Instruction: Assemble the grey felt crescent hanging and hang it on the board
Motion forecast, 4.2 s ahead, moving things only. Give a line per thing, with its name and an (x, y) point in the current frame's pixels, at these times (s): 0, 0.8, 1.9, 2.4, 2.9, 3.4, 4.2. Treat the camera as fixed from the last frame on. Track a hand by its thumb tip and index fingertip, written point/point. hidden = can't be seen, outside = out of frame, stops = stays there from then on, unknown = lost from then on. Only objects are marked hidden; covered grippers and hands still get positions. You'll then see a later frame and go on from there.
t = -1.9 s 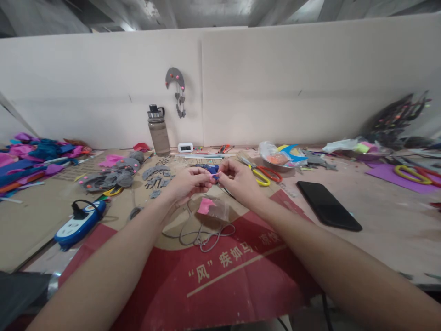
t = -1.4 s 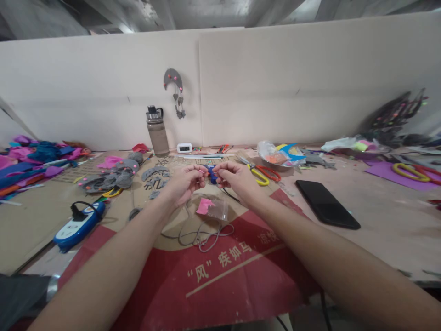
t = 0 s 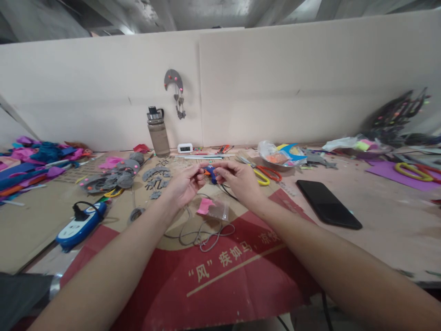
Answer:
small piece of pink clay: (202, 170) (196, 166) hidden (178, 168) (178, 169) (177, 172) hidden
left hand: (200, 166)/(207, 164) (196, 159)/(196, 164) (182, 160)/(181, 146) (181, 160)/(184, 149) (176, 160)/(184, 151) (171, 159)/(181, 150) (176, 158)/(186, 148)
right hand: (216, 169)/(211, 168) (203, 159)/(193, 158) (173, 175)/(157, 160) (181, 171)/(173, 163) (180, 173)/(174, 173) (187, 176)/(173, 177) (177, 170)/(177, 178)

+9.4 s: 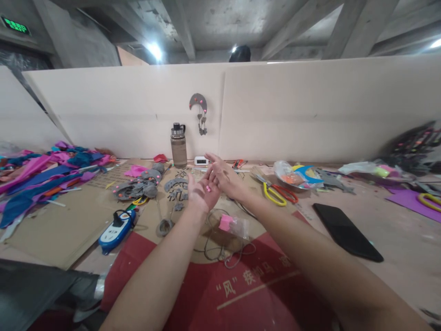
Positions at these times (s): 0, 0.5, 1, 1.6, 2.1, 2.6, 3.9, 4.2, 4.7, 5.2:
small piece of pink clay: (208, 189) hidden hidden (208, 191) (226, 175) (226, 176) (228, 182) (225, 178) (218, 184) (212, 190)
right hand: (213, 163)/(205, 151) (185, 203)/(180, 174) (194, 195)/(189, 174) (209, 191)/(207, 192) (230, 180)/(224, 176) (229, 180)/(226, 179) (235, 184)/(230, 182) (232, 176)/(231, 176) (215, 192)/(203, 190) (215, 191)/(211, 190)

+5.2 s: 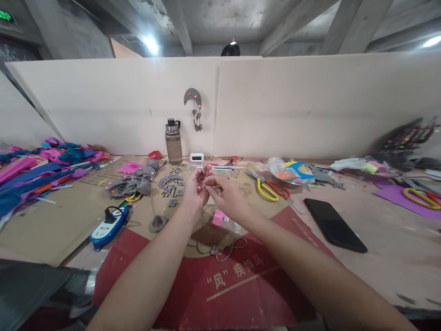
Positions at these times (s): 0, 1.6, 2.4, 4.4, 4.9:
left hand: (201, 169)/(205, 165) (214, 175)/(215, 167) (200, 169)/(213, 165) (184, 173)/(188, 161) (178, 166)/(206, 155)
right hand: (207, 188)/(203, 186) (211, 173)/(201, 171) (202, 169)/(200, 156) (175, 206)/(174, 175) (185, 198)/(186, 171)

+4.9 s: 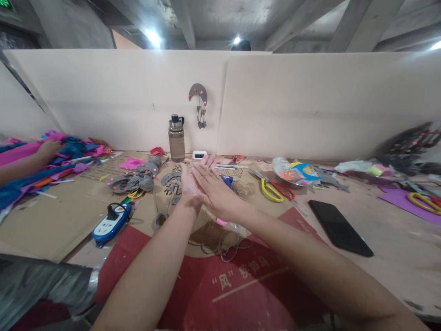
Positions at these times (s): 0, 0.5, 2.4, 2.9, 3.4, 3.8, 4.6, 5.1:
right hand: (191, 196)/(191, 169) (195, 170)/(197, 154) (178, 185)/(175, 158) (181, 200)/(181, 167) (189, 172)/(187, 151) (215, 161)/(209, 153) (211, 181)/(209, 182) (214, 180)/(212, 180)

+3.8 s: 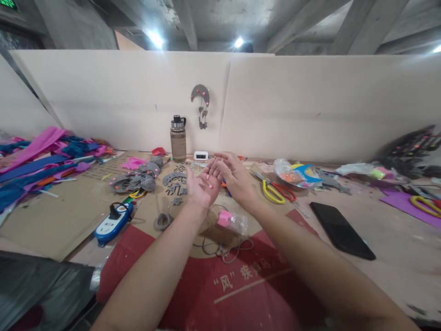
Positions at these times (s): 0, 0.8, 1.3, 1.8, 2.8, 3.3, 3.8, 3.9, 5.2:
small piece of pink clay: (210, 187) (214, 190) (214, 192) (215, 191) (196, 182) (194, 179) (183, 173) (183, 172) hidden
left hand: (190, 164)/(210, 154) (195, 166)/(218, 161) (197, 166)/(220, 164) (198, 165)/(219, 162) (181, 164)/(193, 158) (178, 160)/(191, 154) (165, 157)/(178, 147) (165, 157)/(178, 147) (175, 159)/(185, 155)
right hand: (219, 161)/(212, 153) (214, 182)/(211, 183) (217, 181)/(214, 181) (218, 184)/(217, 183) (216, 191)/(213, 188) (207, 202)/(201, 199) (209, 195)/(201, 195) (209, 193)/(202, 192) (205, 209)/(195, 210)

